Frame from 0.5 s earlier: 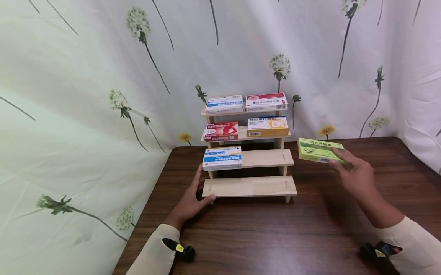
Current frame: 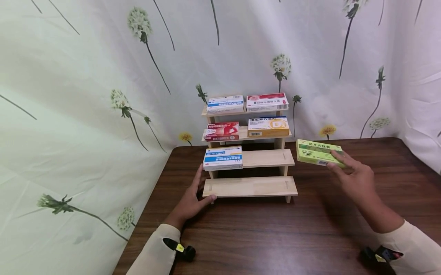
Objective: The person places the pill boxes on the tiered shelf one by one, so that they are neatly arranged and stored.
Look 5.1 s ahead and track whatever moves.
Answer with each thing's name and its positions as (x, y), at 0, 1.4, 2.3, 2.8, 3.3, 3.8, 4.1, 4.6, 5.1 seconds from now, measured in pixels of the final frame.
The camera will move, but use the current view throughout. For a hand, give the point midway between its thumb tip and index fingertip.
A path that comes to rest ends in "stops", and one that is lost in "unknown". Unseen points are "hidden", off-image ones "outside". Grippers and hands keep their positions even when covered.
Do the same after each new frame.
green pill box: (319, 153) (290, 154) (275, 154) (271, 154) (269, 155) (269, 155) (268, 156) (269, 156) hidden
right hand: (321, 156) (290, 158) (275, 158) (271, 157) (269, 158) stops

